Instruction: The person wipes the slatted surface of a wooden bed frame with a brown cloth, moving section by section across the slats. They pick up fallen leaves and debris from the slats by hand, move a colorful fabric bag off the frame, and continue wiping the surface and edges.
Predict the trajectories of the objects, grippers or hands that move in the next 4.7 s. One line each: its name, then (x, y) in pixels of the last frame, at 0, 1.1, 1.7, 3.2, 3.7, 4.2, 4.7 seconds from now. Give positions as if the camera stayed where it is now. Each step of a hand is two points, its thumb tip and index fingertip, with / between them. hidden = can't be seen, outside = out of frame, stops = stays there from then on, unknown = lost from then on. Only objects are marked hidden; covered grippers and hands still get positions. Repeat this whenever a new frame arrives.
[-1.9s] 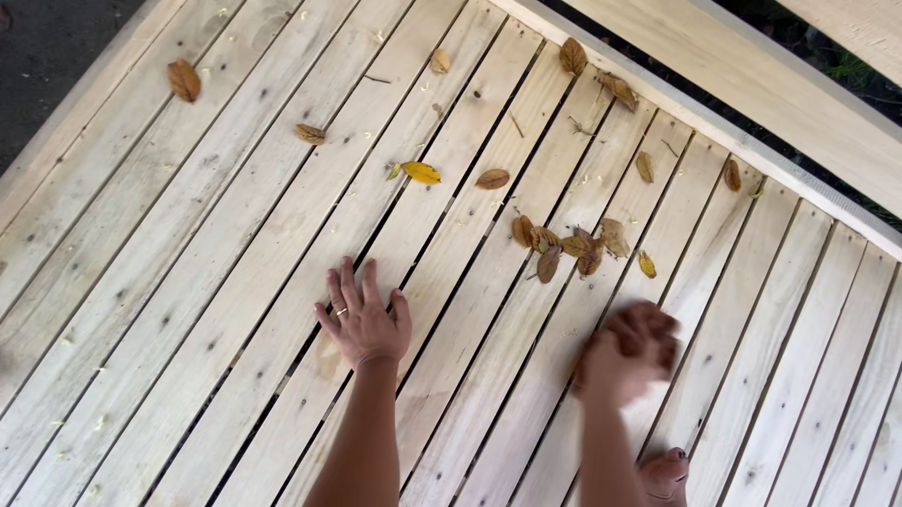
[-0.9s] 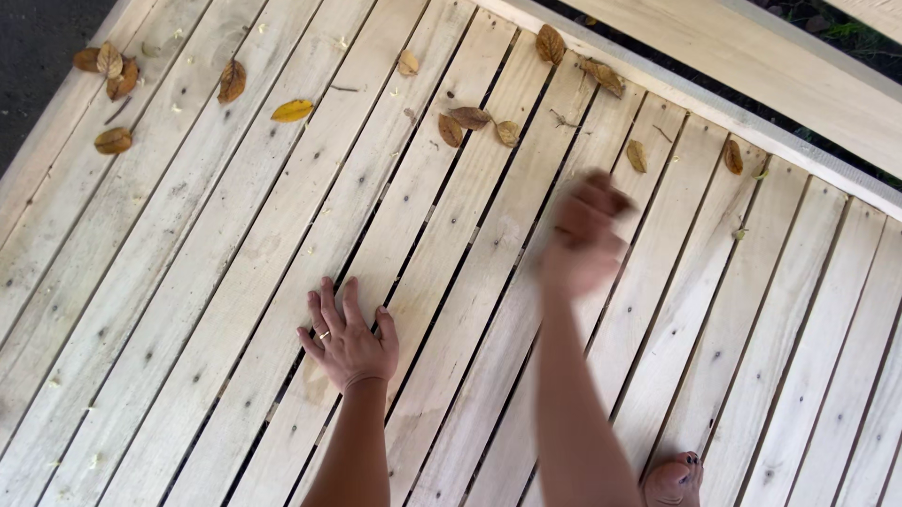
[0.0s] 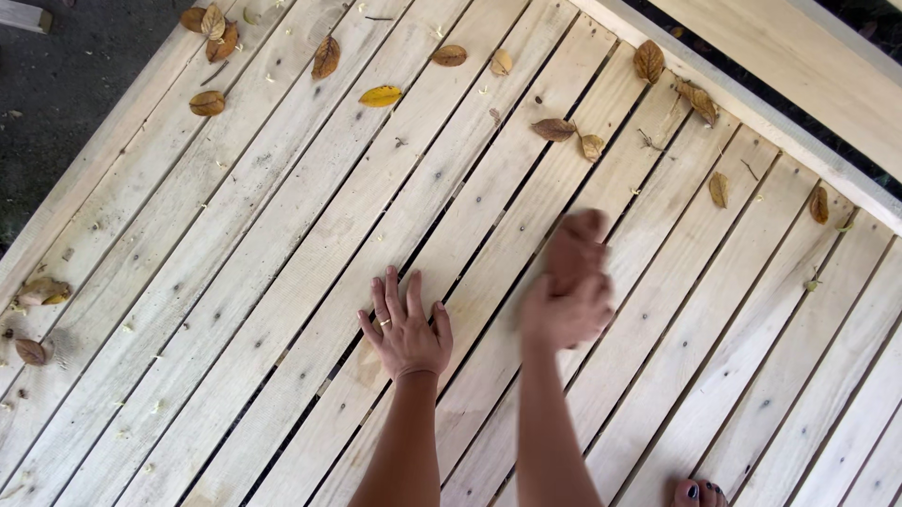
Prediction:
brown cloth: (578, 251) (463, 195) outside (662, 163) (789, 234) (537, 132) (780, 205)
left hand: (437, 307)/(413, 273) (453, 309)/(434, 276) (418, 328)/(402, 296) (634, 371)/(652, 344) (621, 283)/(648, 257) (477, 335)/(484, 285) (349, 190)/(305, 171)
right hand: (550, 285)/(591, 266) (459, 226)/(466, 181) (312, 21)/outside (636, 172)/(657, 172) (777, 270)/(837, 229) (536, 149)/(547, 118) (768, 224)/(818, 183)

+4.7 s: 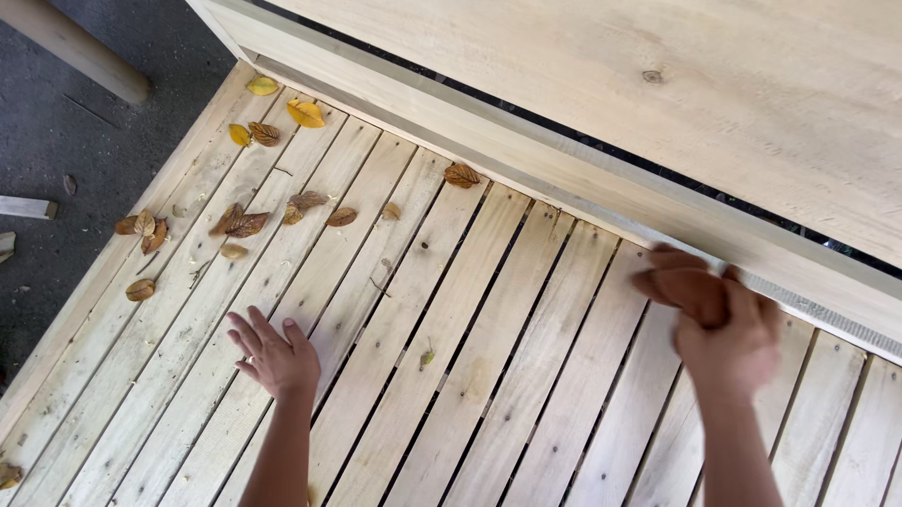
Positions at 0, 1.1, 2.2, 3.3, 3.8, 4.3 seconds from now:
brown cloth: (693, 289) (543, 215) (592, 237) (589, 263) (594, 253) (570, 242)
left hand: (291, 320)/(252, 307) (375, 362)/(355, 336) (395, 318)/(374, 295) (547, 226)/(542, 224) (438, 252)/(417, 217) (298, 321)/(256, 278)
right hand: (688, 308)/(723, 265) (525, 218)/(557, 194) (596, 263)/(614, 228) (592, 284)/(613, 255) (594, 268)/(619, 240) (553, 258)/(577, 226)

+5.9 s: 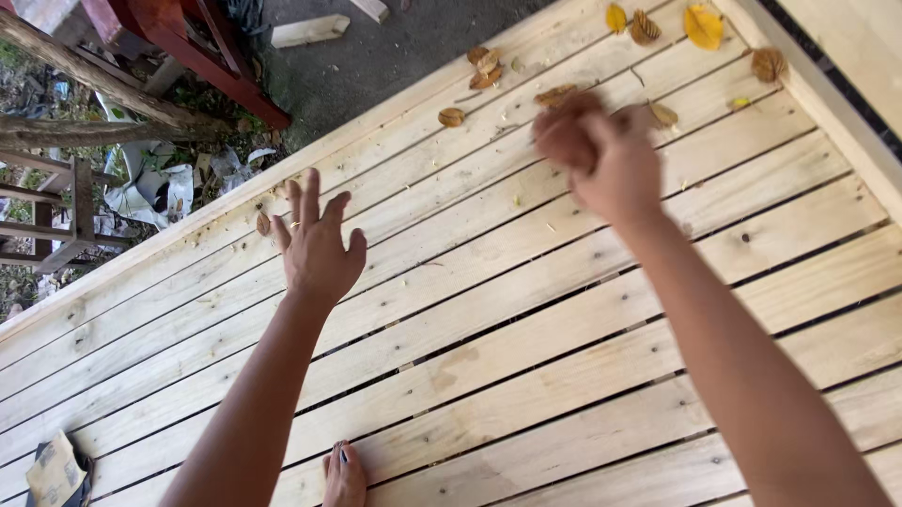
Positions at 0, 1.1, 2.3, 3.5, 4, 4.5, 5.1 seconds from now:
brown cloth: (569, 134) (317, 401) (221, 440) (292, 224) (179, 119) (23, 313) (248, 169)
left hand: (364, 232)/(352, 190) (234, 318)/(235, 315) (194, 335)/(183, 322) (183, 333)/(181, 323) (178, 255)/(198, 226) (51, 295)/outside (265, 175)/(251, 164)
right hand: (564, 154)/(576, 126) (354, 404)/(333, 383) (248, 411)/(243, 395) (323, 232)/(303, 209) (219, 160)/(166, 138) (348, 239)/(342, 204) (351, 245)/(346, 212)

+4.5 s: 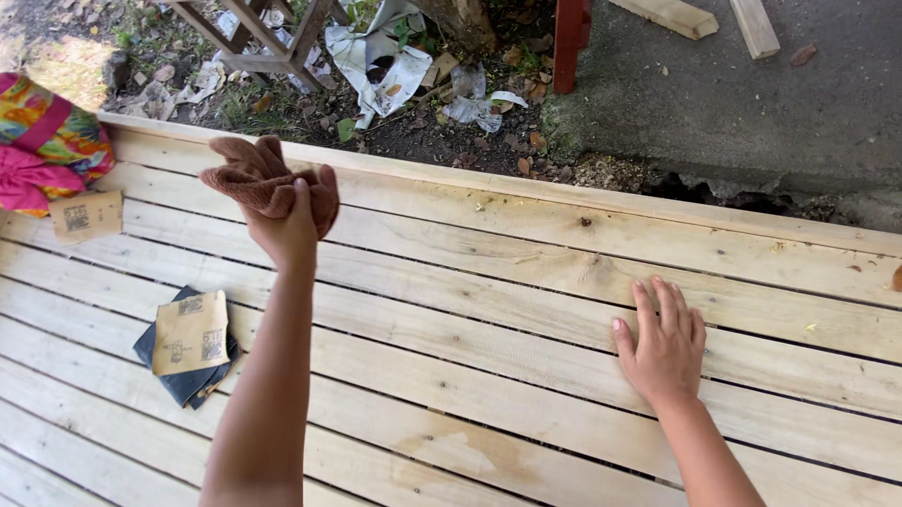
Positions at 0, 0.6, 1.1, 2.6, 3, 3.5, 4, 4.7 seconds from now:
brown cloth: (271, 180) (578, 180) (305, 171) (587, 197) (771, 279) (734, 167) (680, 7) (800, 231)
left hand: (304, 178)/(228, 158) (597, 203)/(582, 175) (352, 166)/(320, 169) (588, 227)/(588, 201) (755, 298)/(748, 278) (485, 165)/(491, 158) (469, 150)/(467, 137) (688, 207)/(688, 187)
right hand: (619, 319)/(640, 279) (620, 328)/(639, 291) (619, 331)/(635, 296) (690, 380)/(697, 350) (719, 365)/(734, 339) outside (673, 88)/(704, 36) (833, 267)/(830, 255)

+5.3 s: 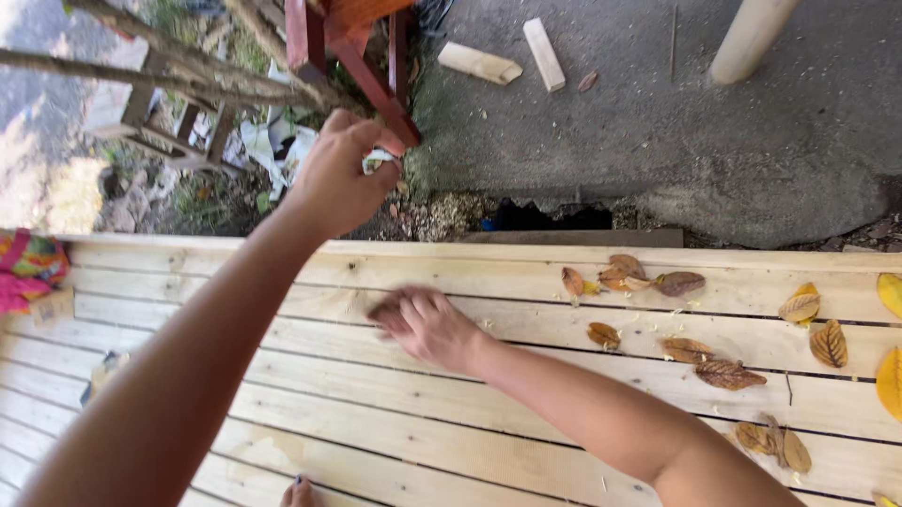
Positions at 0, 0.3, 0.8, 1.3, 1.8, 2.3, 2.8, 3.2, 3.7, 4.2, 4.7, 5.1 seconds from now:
brown cloth: (397, 311) (549, 282) (663, 235) (489, 371) (815, 248) (567, 288) (659, 239) (528, 475) (819, 351) (842, 404) outside outside
left hand: (399, 172)/(399, 148) (506, 200)/(510, 185) (513, 215)/(535, 208) (454, 338)/(445, 325) (527, 316)/(527, 300) (471, 312)/(471, 304) (480, 259)/(484, 247) (497, 290)/(500, 273) (604, 334)/(613, 315) (644, 409)/(668, 389) (734, 462)/(782, 449) (700, 486)/(749, 467)
right hand: (408, 333)/(389, 326) (582, 306)/(553, 296) (624, 317)/(618, 262) (510, 417)/(508, 399) (740, 305)/(760, 270) (582, 321)/(578, 316) (595, 306)/(610, 286) outside (738, 435)/(739, 392) (829, 489)/(841, 471) outside outside

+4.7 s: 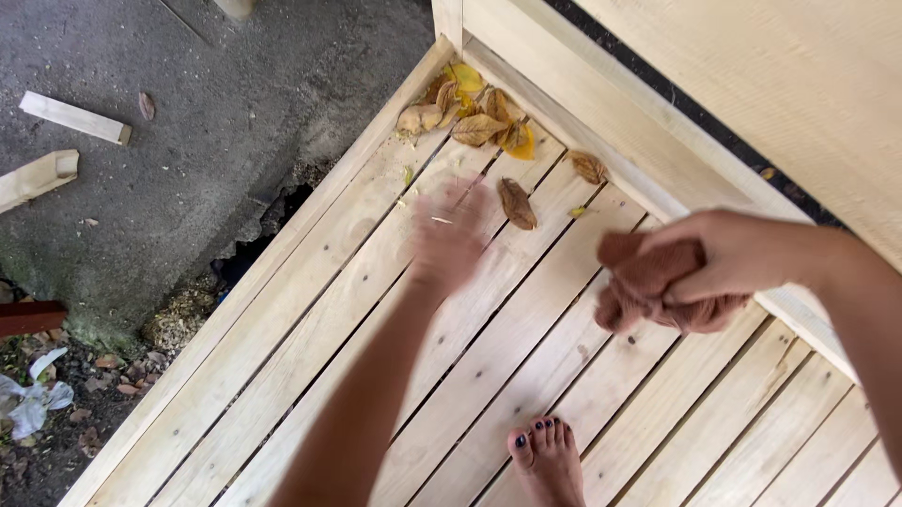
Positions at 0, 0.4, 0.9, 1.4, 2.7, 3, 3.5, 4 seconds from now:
brown cloth: (655, 282) (531, 174) (646, 226) (594, 193) (419, 46) (505, 123) (482, 142) (526, 186)
left hand: (486, 245)/(494, 208) (491, 280)/(496, 238) (565, 280)/(577, 236) (431, 218)/(420, 175) (409, 220)/(356, 205) (409, 196)/(369, 164) (434, 203)/(402, 182) (349, 197)/(316, 156)
right hand: (666, 303)/(628, 284) (546, 208)/(545, 173) (670, 246)/(647, 208) (548, 206)/(544, 191) (440, 79)/(417, 23) (504, 105)/(508, 68) (474, 125)/(473, 88) (532, 166)/(506, 140)

